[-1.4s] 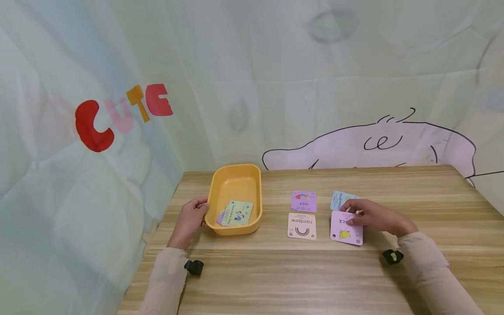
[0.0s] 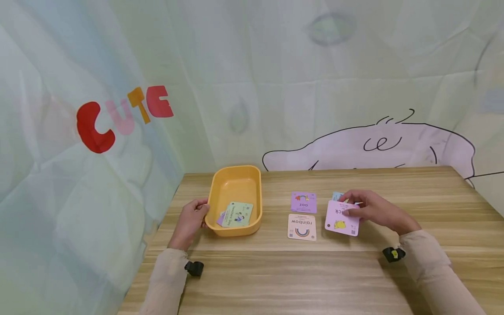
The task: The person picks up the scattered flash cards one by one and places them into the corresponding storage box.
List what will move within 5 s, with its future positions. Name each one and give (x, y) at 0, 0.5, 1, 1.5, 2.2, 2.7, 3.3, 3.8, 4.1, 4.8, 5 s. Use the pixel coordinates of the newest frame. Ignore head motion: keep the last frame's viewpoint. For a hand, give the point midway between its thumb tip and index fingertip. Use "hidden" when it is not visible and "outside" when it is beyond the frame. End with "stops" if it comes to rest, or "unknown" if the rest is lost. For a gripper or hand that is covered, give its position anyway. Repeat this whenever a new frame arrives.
pink chick flash card: (343, 218) (337, 213) (330, 208) (320, 204) (303, 201) (293, 199) (276, 196) (268, 197) (265, 197) (256, 196) (255, 195)
right hand: (331, 208) (325, 203) (318, 199) (308, 195) (293, 191) (282, 190) (266, 187) (259, 188) (255, 188) (248, 188) (247, 187)

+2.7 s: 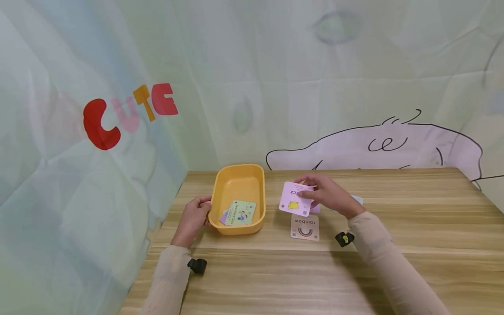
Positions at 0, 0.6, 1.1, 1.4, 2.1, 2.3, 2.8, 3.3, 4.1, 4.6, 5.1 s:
pink chick flash card: (296, 199) (280, 196) (271, 196) (268, 197) (259, 195) (258, 194) (253, 194) (248, 193) (243, 193) stops
right hand: (285, 189) (270, 186) (263, 187) (259, 187) (251, 187) (250, 185) (246, 185) (240, 185) stops

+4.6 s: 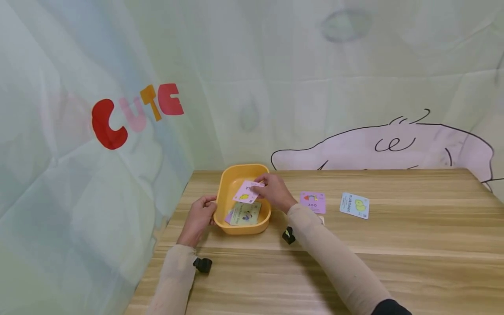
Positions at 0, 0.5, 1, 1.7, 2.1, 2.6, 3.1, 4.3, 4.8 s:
pink chick flash card: (248, 192) (247, 193) (245, 197) (241, 205) stops
right hand: (244, 187) (243, 187) (242, 187) (242, 188) (244, 188) (263, 191) (300, 193) (346, 199) (347, 202)

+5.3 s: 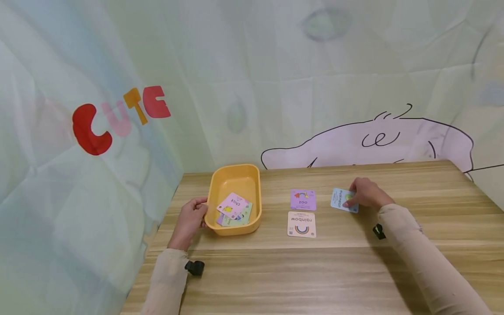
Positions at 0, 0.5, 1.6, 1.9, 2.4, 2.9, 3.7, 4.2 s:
blue muskmelon flash card: (345, 200) (345, 199) (346, 199) (347, 197) (347, 194) (342, 193) (329, 190) (319, 190)
right hand: (336, 198) (337, 197) (336, 193) (337, 190) (337, 186) (332, 185) (320, 182) (309, 181)

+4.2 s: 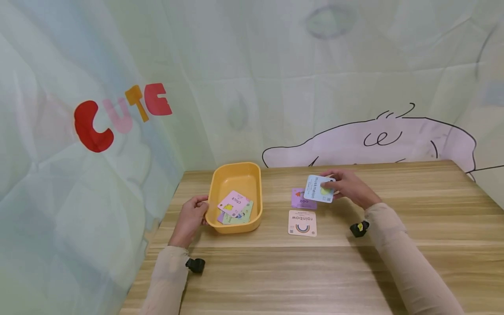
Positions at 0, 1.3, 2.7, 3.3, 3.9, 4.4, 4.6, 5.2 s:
blue muskmelon flash card: (320, 189) (287, 188) (258, 193) (250, 196) (242, 199) (239, 200) stops
right hand: (310, 180) (278, 180) (249, 185) (241, 189) (233, 192) stops

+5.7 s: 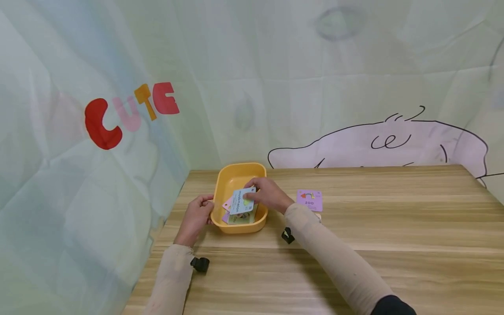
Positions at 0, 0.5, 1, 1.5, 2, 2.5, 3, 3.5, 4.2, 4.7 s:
blue muskmelon flash card: (243, 201) (243, 202) (243, 202) (243, 203) (239, 214) stops
right hand: (235, 194) (235, 195) (236, 195) (236, 195) (236, 195) (236, 193) (243, 193) (254, 194) (271, 198) (289, 205)

